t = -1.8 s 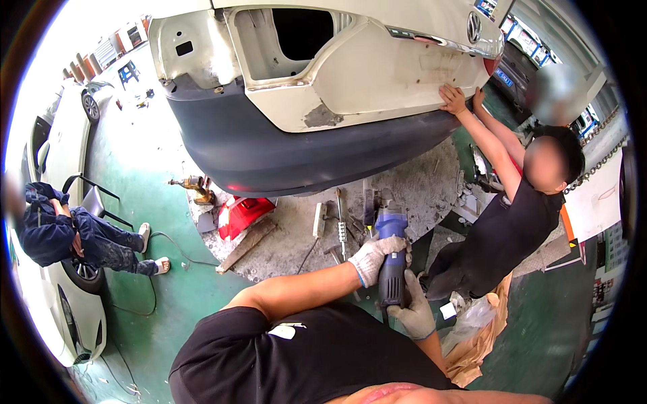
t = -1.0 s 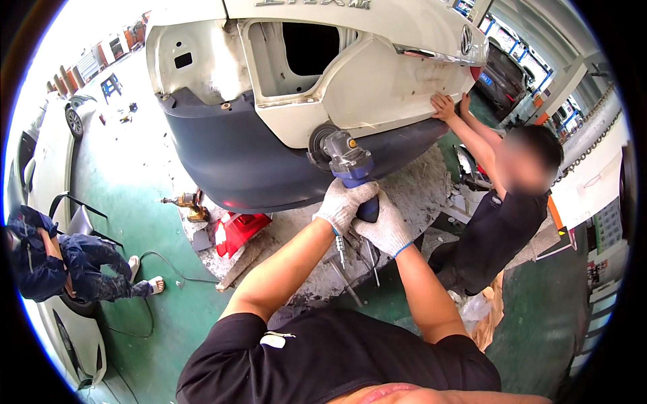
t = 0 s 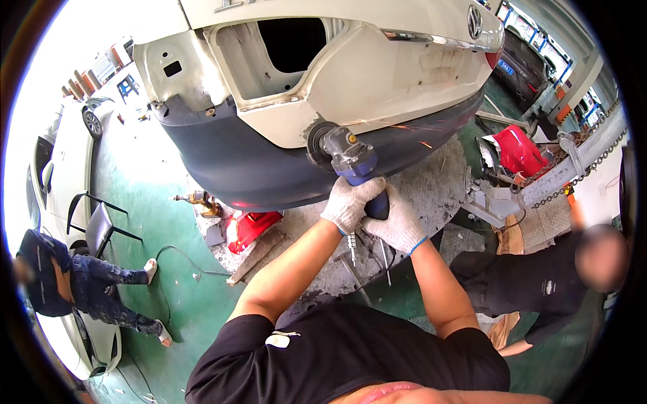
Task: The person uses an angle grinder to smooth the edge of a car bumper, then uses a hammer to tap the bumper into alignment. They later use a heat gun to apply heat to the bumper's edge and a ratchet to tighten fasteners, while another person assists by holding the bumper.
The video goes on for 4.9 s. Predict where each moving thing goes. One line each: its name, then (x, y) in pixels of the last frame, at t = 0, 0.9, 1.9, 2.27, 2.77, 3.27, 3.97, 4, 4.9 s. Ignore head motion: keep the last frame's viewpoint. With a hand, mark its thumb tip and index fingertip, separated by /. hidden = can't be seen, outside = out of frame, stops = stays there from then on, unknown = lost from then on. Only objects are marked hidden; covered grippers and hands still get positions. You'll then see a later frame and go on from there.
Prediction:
blue angle grinder: (353, 166) (341, 172) (358, 172) (362, 166) (351, 171) (348, 172) (355, 172) (356, 171) (373, 169)
left hand: (383, 183)/(379, 176) (368, 189)/(364, 176) (385, 185)/(385, 178) (388, 182)/(386, 175) (377, 181)/(379, 176) (373, 184)/(374, 179) (381, 181)/(382, 176) (382, 181)/(383, 175) (398, 176)/(397, 173)
right hand: (365, 221)/(378, 178) (358, 224)/(370, 181) (378, 224)/(388, 188) (379, 218)/(390, 183) (375, 224)/(383, 187) (371, 225)/(379, 187) (380, 225)/(387, 187) (381, 225)/(388, 186) (396, 219)/(403, 186)

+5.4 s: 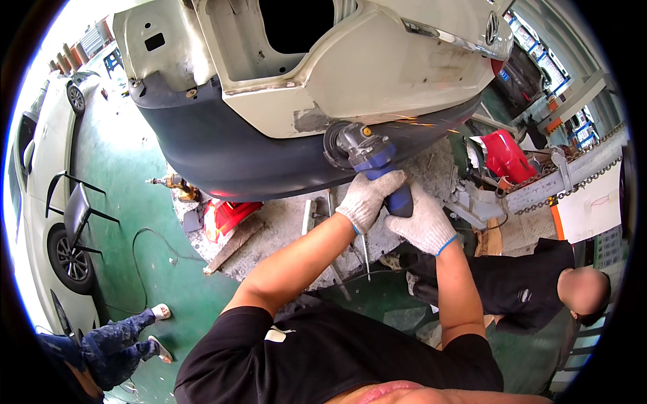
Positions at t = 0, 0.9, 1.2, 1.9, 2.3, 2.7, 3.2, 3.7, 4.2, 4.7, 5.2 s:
blue angle grinder: (372, 163) (374, 163) (379, 158) (374, 163) (370, 163) (366, 161) (369, 158) (363, 146) (371, 155) (350, 165) (374, 216)
left hand: (401, 175)/(395, 169) (401, 172)/(399, 169) (405, 171)/(401, 167) (399, 172)/(397, 169) (396, 173)/(395, 169) (395, 173)/(390, 169) (399, 172)/(393, 166) (397, 165)/(392, 158) (396, 170)/(395, 164) (377, 179)/(374, 174) (398, 243)/(391, 230)
right hand: (390, 219)/(401, 182) (394, 219)/(402, 186) (395, 216)/(406, 184) (394, 219)/(403, 184) (392, 219)/(400, 180) (390, 220)/(396, 181) (387, 218)/(398, 180) (383, 211)/(396, 168) (388, 215)/(402, 182) (368, 226)/(382, 185) (368, 270)/(385, 240)

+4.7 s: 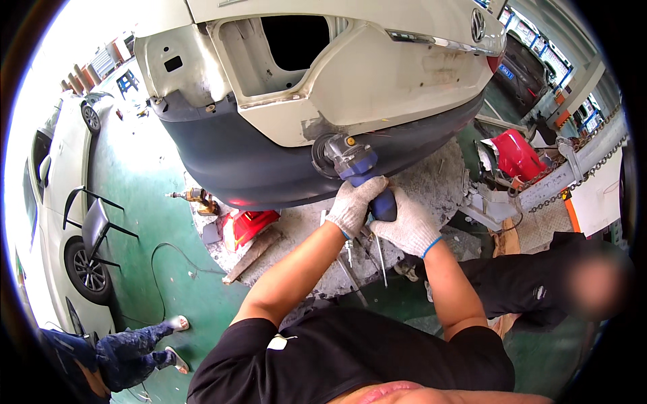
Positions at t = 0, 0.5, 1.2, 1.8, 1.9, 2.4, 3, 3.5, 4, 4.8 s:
blue angle grinder: (357, 169) (386, 216) (332, 265) (295, 243) (295, 236) (297, 241) stops
metal body hammer: (353, 281) (353, 281) (353, 281) (353, 281) (353, 281) (344, 271) (356, 260) (378, 225) (328, 171) (327, 163)
left hand: (381, 179)/(379, 175) (406, 239)/(400, 228) (333, 257)/(333, 265) (298, 261)/(287, 245) (296, 252)/(285, 240) (300, 259)/(289, 249) (372, 154)/(400, 122) (306, 174)/(345, 136) (278, 186)/(310, 140) (289, 192)/(303, 141)
right hand: (375, 223)/(387, 184) (379, 267)/(395, 239) (349, 297)/(350, 280) (343, 307)/(348, 306) (349, 305)/(359, 301) (347, 298)/(352, 300) (338, 283)/(336, 291) (345, 231)/(341, 232) (308, 197)/(298, 203) (308, 189)/(299, 196)

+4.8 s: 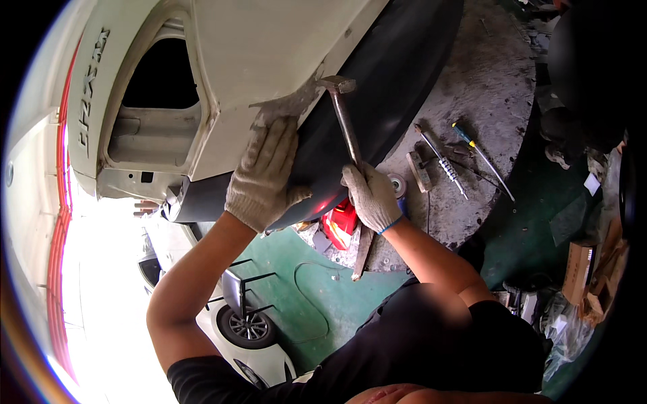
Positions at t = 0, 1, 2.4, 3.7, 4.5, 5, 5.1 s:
metal body hammer: (346, 127) (387, 102) (549, 172) (469, 281) (486, 266) (488, 262) (491, 264)
left hand: (318, 195)/(291, 133) (278, 169)/(237, 135) (381, 290)/(385, 295) (375, 262)/(379, 263) (368, 277)/(366, 275) (372, 262)/(372, 265) (375, 263)/(375, 267)
right hand: (345, 171)/(348, 180) (377, 140)/(378, 157) (525, 153)/(515, 178) (476, 304)/(488, 304) (482, 285)/(488, 286) (483, 282)/(491, 280) (488, 283)/(495, 284)

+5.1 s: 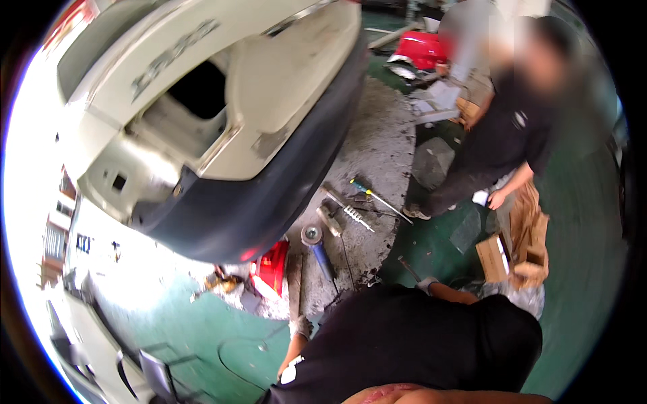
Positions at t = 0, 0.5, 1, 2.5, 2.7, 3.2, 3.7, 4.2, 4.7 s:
metal body hammer: (412, 272) (413, 265) (402, 263) (418, 268) (415, 265) (406, 257) (400, 257) (395, 247) (390, 236)
left hand: (307, 312)/(308, 315) (315, 325)/(320, 328) (309, 316)/(312, 320) (236, 102)/(235, 108) (236, 90)/(233, 98) (223, 87)/(217, 98) (221, 88)/(217, 98) (225, 88)/(218, 102) (225, 87)/(222, 100)
right hand: (416, 287)/(423, 288) (422, 281)/(425, 283) (417, 278)/(421, 283) (411, 288)/(411, 293) (410, 287)/(410, 291) (400, 279)/(402, 282) (396, 276)/(398, 280) (400, 264)/(400, 269) (382, 261)/(387, 260)

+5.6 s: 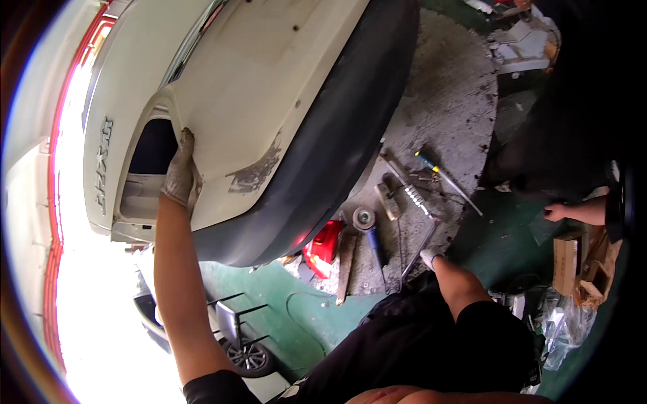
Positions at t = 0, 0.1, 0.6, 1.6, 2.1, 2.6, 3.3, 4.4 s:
left hand: (189, 126)/(205, 123) (192, 100)/(214, 99) (218, 89)/(228, 100) (207, 165)/(207, 152) (201, 185)/(211, 164) (199, 181)/(208, 161) (211, 184)/(199, 169) (219, 175)/(197, 158)
right hand: (423, 251)/(426, 255) (434, 244)/(435, 248) (460, 280)/(460, 279) (410, 348)/(410, 347) (333, 352)/(333, 352) (331, 346)/(333, 347) (381, 352)/(381, 350) (445, 353)/(443, 353)

